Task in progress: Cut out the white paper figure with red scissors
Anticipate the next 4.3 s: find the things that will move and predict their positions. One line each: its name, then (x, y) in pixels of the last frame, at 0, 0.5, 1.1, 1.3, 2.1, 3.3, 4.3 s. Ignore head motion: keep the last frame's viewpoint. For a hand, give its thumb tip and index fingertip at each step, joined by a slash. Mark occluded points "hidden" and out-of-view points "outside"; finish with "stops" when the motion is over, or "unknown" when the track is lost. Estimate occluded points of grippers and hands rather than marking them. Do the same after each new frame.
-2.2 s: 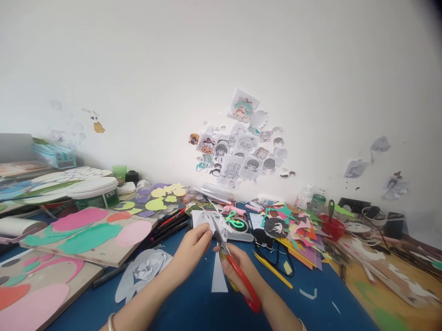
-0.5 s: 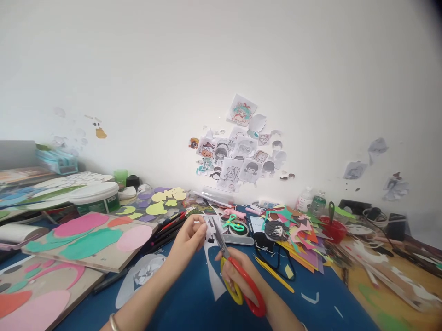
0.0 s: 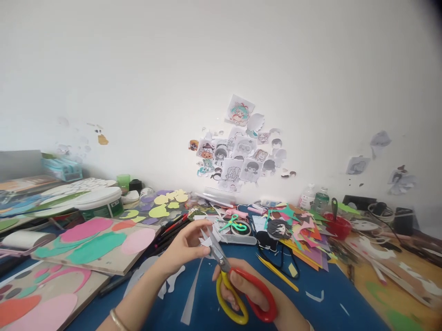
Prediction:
red and yellow handled scissors: (232, 272) (230, 283) (229, 283) (228, 283) (229, 284) (233, 283) (234, 275)
white paper figure cutout: (205, 245) (200, 250) (200, 251) (199, 251) (198, 256) (198, 265) (202, 258)
left hand: (210, 249)/(212, 225) (205, 260)/(212, 234) (200, 259)/(211, 244) (201, 259)/(210, 245) (203, 260)/(215, 247) (201, 260)/(213, 256) (202, 251)/(214, 241)

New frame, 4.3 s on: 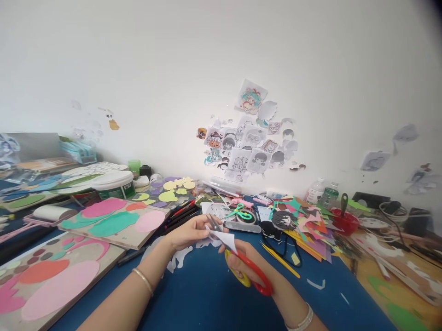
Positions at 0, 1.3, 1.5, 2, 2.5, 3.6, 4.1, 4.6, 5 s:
red and yellow handled scissors: (239, 257) (238, 253) (240, 252) (244, 246) (251, 238) (239, 238) (251, 234) (263, 233) (262, 233)
white paper figure cutout: (209, 240) (211, 239) (211, 237) (199, 239) (200, 240) (210, 221) (220, 222) (240, 246) (245, 250)
left hand: (210, 234)/(220, 225) (220, 225)/(225, 232) (222, 224)/(222, 228) (219, 219)/(216, 224) (221, 219)/(221, 225) (205, 204)/(211, 194) (211, 210)/(213, 209) (238, 231)/(235, 243) (243, 241)/(238, 258)
right hand: (227, 256)/(220, 255) (228, 250)/(221, 251) (228, 247)/(222, 249) (237, 242)/(230, 243) (246, 231)/(239, 231) (227, 238)/(232, 219) (239, 236)/(240, 220) (254, 240)/(249, 221) (254, 240)/(248, 222)

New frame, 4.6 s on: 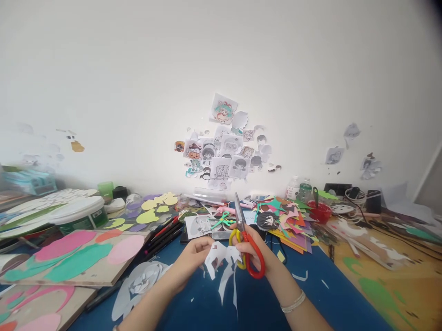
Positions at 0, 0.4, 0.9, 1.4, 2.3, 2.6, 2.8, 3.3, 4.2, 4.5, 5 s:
red and yellow handled scissors: (244, 239) (244, 239) (246, 237) (248, 235) (250, 234) (250, 234) (251, 234) (251, 233) (250, 231) (243, 248) (224, 261)
white paper figure cutout: (223, 257) (228, 260) (234, 259) (234, 258) (234, 257) (234, 257) (234, 256) (234, 255) (223, 236) (199, 222) (202, 227)
left hand: (220, 243)/(219, 255) (225, 252)/(223, 270) (228, 257)/(217, 270) (226, 257)/(220, 271) (225, 260)/(219, 268) (225, 261)/(219, 267) (224, 268)/(221, 268) (225, 266)/(221, 270) (218, 241)/(212, 248) (196, 223)/(191, 230) (200, 226)/(198, 239)
right hand: (236, 248)/(231, 230) (236, 248)/(231, 231) (237, 242)/(233, 227) (238, 239)/(236, 226) (240, 238)/(241, 224) (240, 236)/(241, 225) (241, 236)/(242, 224) (241, 235)/(242, 224) (241, 231)/(241, 219) (231, 249)/(227, 242) (210, 274)/(210, 257)

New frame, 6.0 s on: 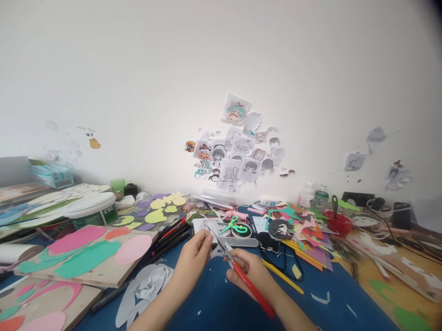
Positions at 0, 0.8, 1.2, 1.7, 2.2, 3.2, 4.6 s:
red and yellow handled scissors: (237, 268) (238, 267) (237, 267) (238, 268) (238, 267) (242, 256) (243, 262)
white paper figure cutout: (218, 237) (221, 238) (220, 238) (220, 238) (220, 238) (229, 254) (229, 254)
left hand: (213, 234)/(208, 250) (215, 238)/(206, 253) (216, 238)/(205, 253) (216, 239)/(205, 253) (218, 239)/(206, 253) (231, 253)/(230, 270) (229, 261)/(226, 275)
right hand: (223, 278)/(224, 265) (224, 281)/(223, 265) (224, 280)/(223, 265) (227, 273)/(223, 266) (228, 272)/(224, 267) (231, 261)/(234, 238) (234, 266)/(230, 242)

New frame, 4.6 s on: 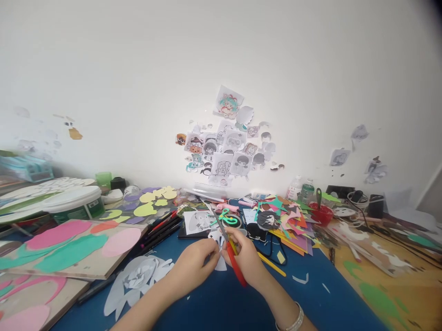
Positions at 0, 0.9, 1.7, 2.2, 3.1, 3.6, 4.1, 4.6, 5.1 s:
red and yellow handled scissors: (231, 251) (233, 247) (225, 260) stops
white paper figure cutout: (218, 244) (219, 240) (212, 238) stops
left hand: (217, 250)/(214, 263) (221, 247)/(218, 258) (206, 231)/(205, 242) stops
right hand: (222, 255)/(219, 233) (220, 249)/(223, 229) (212, 262)/(209, 249) (212, 262)/(209, 250) (211, 259)/(210, 252) (210, 262)/(211, 254) stops

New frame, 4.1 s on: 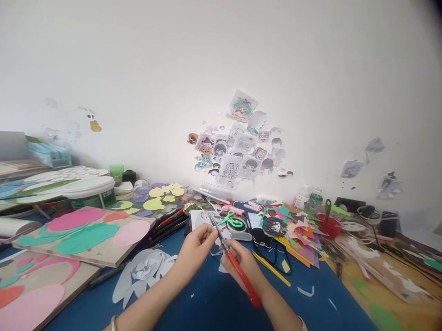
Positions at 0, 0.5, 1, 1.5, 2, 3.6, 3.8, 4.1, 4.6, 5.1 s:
left hand: (218, 230)/(213, 240) (215, 230)/(211, 241) (216, 230)/(211, 240) (214, 229)/(213, 238) (215, 230)/(213, 239) (212, 229)/(217, 234) (212, 228)/(216, 232) stops

